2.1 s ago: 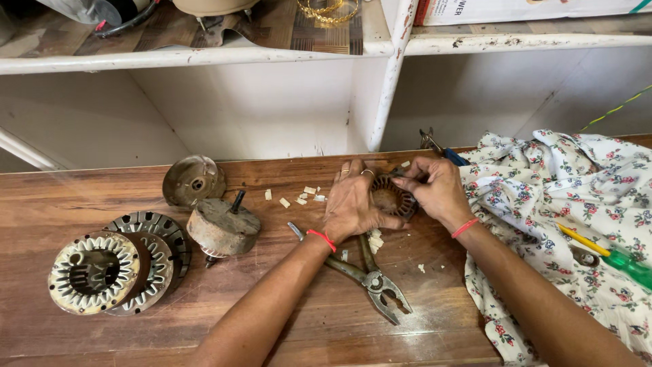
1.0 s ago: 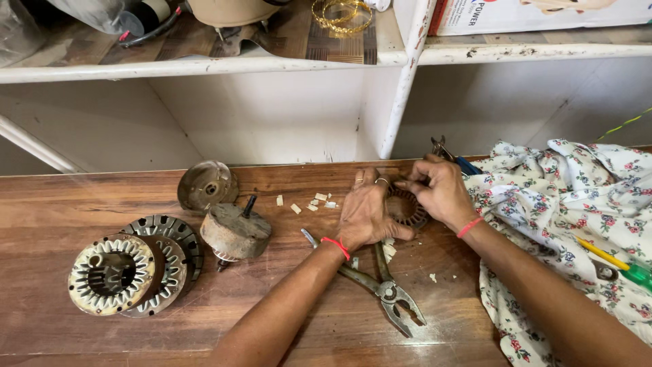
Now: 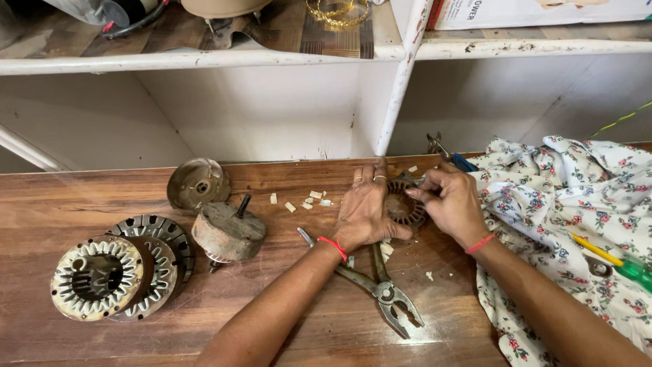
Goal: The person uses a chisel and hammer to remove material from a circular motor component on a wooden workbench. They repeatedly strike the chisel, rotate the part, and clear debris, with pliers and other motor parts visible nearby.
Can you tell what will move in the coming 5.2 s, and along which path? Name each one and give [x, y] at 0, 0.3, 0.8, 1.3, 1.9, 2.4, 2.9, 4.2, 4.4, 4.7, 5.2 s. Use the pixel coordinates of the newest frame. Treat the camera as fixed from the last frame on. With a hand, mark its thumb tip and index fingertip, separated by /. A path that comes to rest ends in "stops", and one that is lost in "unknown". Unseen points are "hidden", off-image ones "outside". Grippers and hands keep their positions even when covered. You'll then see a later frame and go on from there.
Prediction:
dark strip of sandpaper: [413, 181] [410, 181] [411, 181] [420, 185] [431, 177] [422, 185] [420, 175] [395, 178] [400, 179] [392, 174] [406, 186]
left hand: [405, 240]/[373, 160] [406, 239]/[371, 158] [405, 241]/[374, 161] [421, 237]/[389, 168] [350, 244]/[332, 166] [419, 250]/[391, 152] [417, 255]/[380, 177] [418, 244]/[384, 185] stops
right hand: [407, 189]/[418, 193] [405, 187]/[419, 188] [411, 191]/[422, 191] [438, 188]/[448, 192] [438, 180]/[436, 169] [420, 202]/[419, 177] [421, 191]/[425, 184] [413, 190]/[418, 193] [410, 190]/[422, 192] [413, 190]/[415, 188] [417, 196]/[425, 196]

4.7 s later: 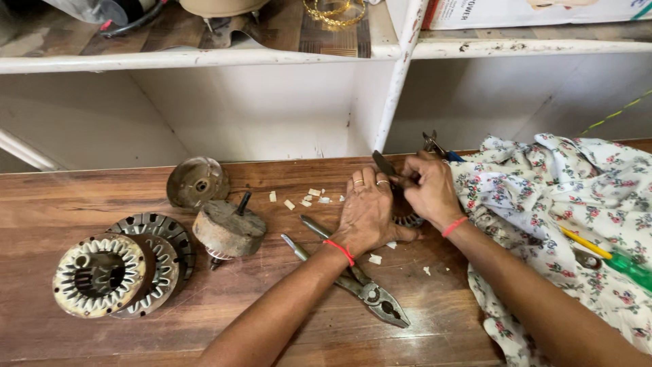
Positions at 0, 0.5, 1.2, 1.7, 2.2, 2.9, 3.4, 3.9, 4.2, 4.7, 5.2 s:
dark strip of sandpaper: [388, 168] [402, 180] [402, 172] [411, 187] [406, 184] [413, 182] [444, 141] [418, 156] [415, 159] [389, 171] [395, 169]
left hand: [414, 239]/[378, 178] [414, 239]/[377, 178] [415, 239]/[378, 178] [410, 236]/[376, 179] [417, 241]/[381, 181] [413, 237]/[382, 176] [434, 238]/[368, 191] [400, 233]/[371, 138] [415, 244]/[364, 171] [405, 230]/[382, 172] [404, 232]/[378, 175]
right hand: [409, 184]/[411, 182] [413, 190]/[421, 190] [420, 188]/[421, 193] [417, 194]/[425, 198] [421, 198]/[429, 202] [426, 199]/[436, 202] [447, 158]/[454, 165] [426, 164]/[435, 169] [425, 171]/[433, 175] [398, 177]/[408, 177] [408, 174]/[408, 175]

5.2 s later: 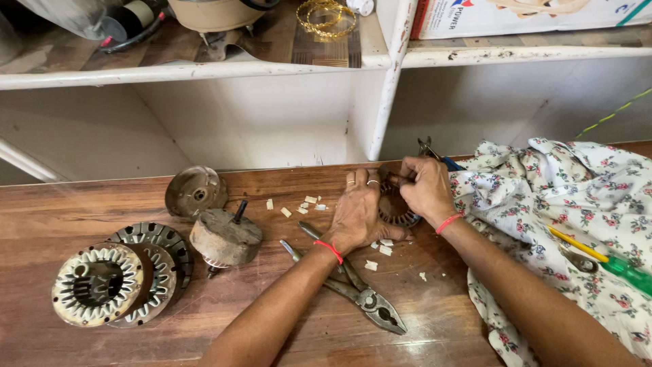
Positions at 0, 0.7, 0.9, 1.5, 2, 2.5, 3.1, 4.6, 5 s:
dark strip of sandpaper: [392, 177] [400, 182] [393, 171] [401, 185] [408, 162] [400, 184] [399, 186] [386, 196] [410, 175]
left hand: [401, 240]/[375, 183] [405, 239]/[379, 179] [404, 239]/[377, 177] [407, 243]/[378, 181] [381, 177]/[382, 166] [393, 194]/[392, 184] [386, 187]/[385, 182] [385, 186]/[379, 163] [382, 171]/[382, 173]
right hand: [405, 182]/[405, 183] [413, 193]/[420, 194] [409, 184]/[413, 183] [413, 198]/[424, 202] [420, 169]/[422, 166] [400, 187]/[397, 180] [402, 192]/[394, 178] [394, 199]/[393, 194] [413, 175]/[415, 175]

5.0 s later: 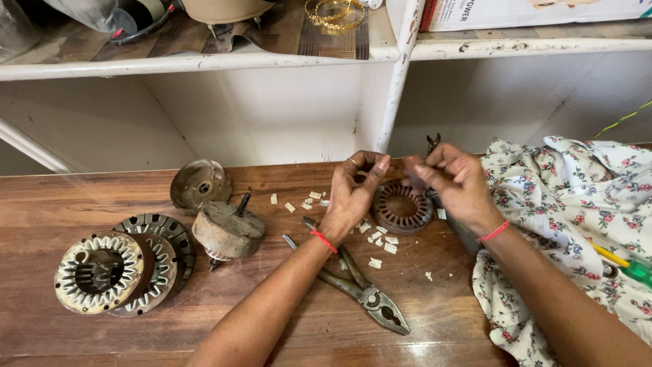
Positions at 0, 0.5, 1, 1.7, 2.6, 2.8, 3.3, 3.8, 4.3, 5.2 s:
small rusty slotted stator ring: [402, 206] [401, 208] [388, 216] [388, 206] [373, 191] stops
dark strip of sandpaper: [415, 171] [438, 159] [440, 160] [408, 180] [402, 188] [405, 188] [409, 195] [408, 207] [403, 206] [402, 207]
left hand: [385, 166]/[385, 169] [393, 197]/[377, 183] [404, 190]/[388, 179] [392, 169]/[366, 176] [373, 167]/[352, 165] [370, 168]/[364, 160] [373, 171]/[365, 164] [374, 172]/[366, 167] [374, 172]/[365, 168] [372, 172]/[368, 163]
right hand: [417, 171]/[419, 171] [426, 157]/[431, 154] [428, 159]/[429, 153] [408, 188]/[407, 178] [407, 188]/[402, 179] [399, 193]/[404, 189] [400, 191]/[407, 195] [397, 196]/[405, 200] [397, 197]/[403, 202] [392, 198]/[401, 203]

